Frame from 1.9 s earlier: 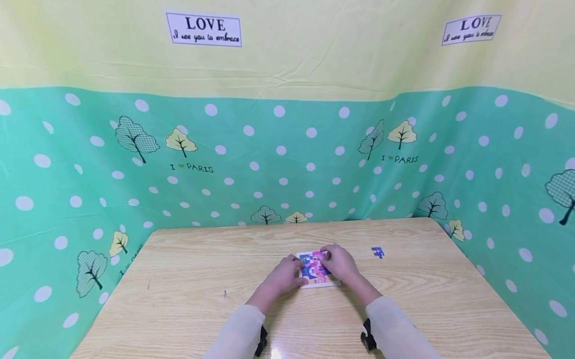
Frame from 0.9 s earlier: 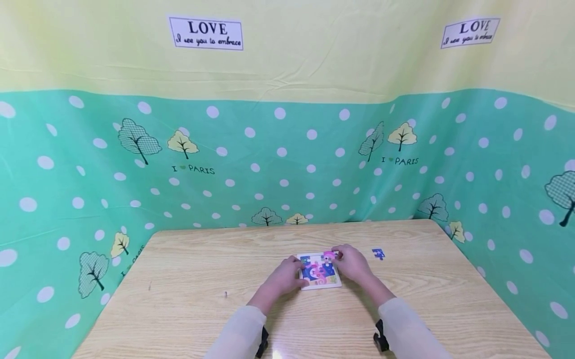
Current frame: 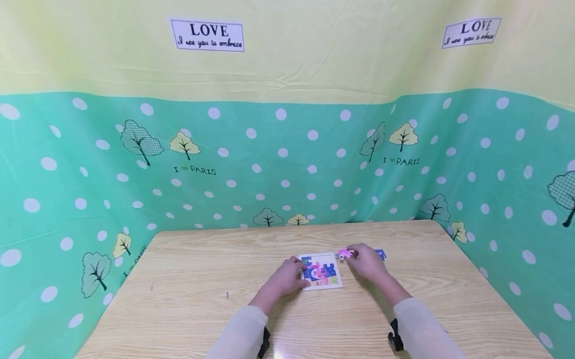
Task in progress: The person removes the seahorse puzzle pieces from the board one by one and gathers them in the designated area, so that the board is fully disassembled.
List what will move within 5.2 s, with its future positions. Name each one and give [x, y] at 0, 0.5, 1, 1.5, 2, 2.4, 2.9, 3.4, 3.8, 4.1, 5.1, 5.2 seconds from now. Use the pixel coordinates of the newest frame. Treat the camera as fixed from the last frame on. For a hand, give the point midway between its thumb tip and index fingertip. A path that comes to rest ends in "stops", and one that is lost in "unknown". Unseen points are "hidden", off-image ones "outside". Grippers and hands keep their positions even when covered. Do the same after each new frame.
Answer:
pink puzzle piece: [345, 254] [349, 254] [353, 255] [357, 254] [361, 253] stops
right hand: [346, 256] [351, 256] [355, 256] [359, 256] [363, 256] stops

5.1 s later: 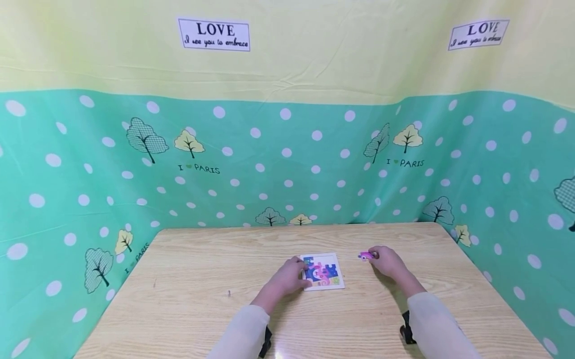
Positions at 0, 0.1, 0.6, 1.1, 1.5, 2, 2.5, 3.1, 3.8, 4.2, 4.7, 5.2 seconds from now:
right hand: [369, 258] [369, 258] [368, 257] [368, 257] [369, 258] [361, 256] [346, 256] [328, 260] [316, 263] [314, 264] stops

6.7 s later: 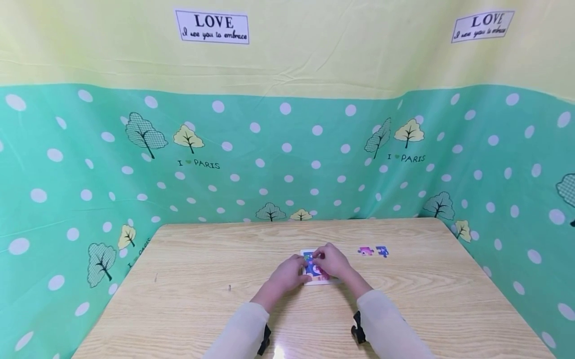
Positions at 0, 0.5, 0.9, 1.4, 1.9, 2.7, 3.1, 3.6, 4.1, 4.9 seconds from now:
teal and blue puzzle piece: [308, 255] [308, 256] [308, 255] [308, 256] [309, 254] [309, 254] [312, 252] [317, 251] [323, 251] [334, 250]
right hand: [311, 262] [311, 263] [311, 262] [310, 262] [311, 261] [311, 259] [314, 257] [318, 255] [325, 255] [335, 254]

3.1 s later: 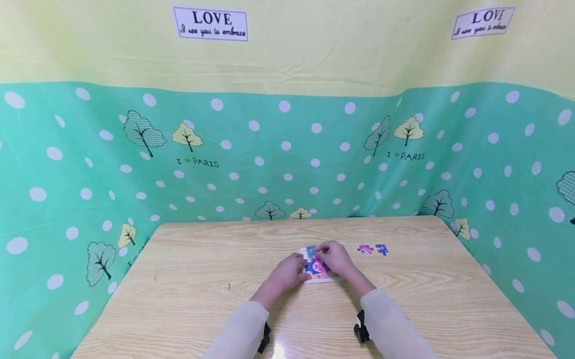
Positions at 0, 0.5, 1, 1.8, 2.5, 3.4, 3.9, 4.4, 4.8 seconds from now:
teal and blue puzzle piece: [312, 250] [316, 249] [322, 249] [333, 249] [340, 248] stops
right hand: [313, 255] [318, 254] [324, 253] [335, 252] [342, 253] [346, 254] stops

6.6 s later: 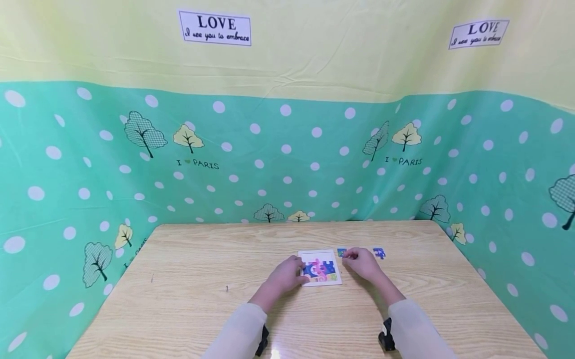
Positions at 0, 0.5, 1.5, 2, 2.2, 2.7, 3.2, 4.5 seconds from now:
right hand: [341, 261] [336, 264] [328, 267] [327, 267] [327, 267] [324, 266] stops

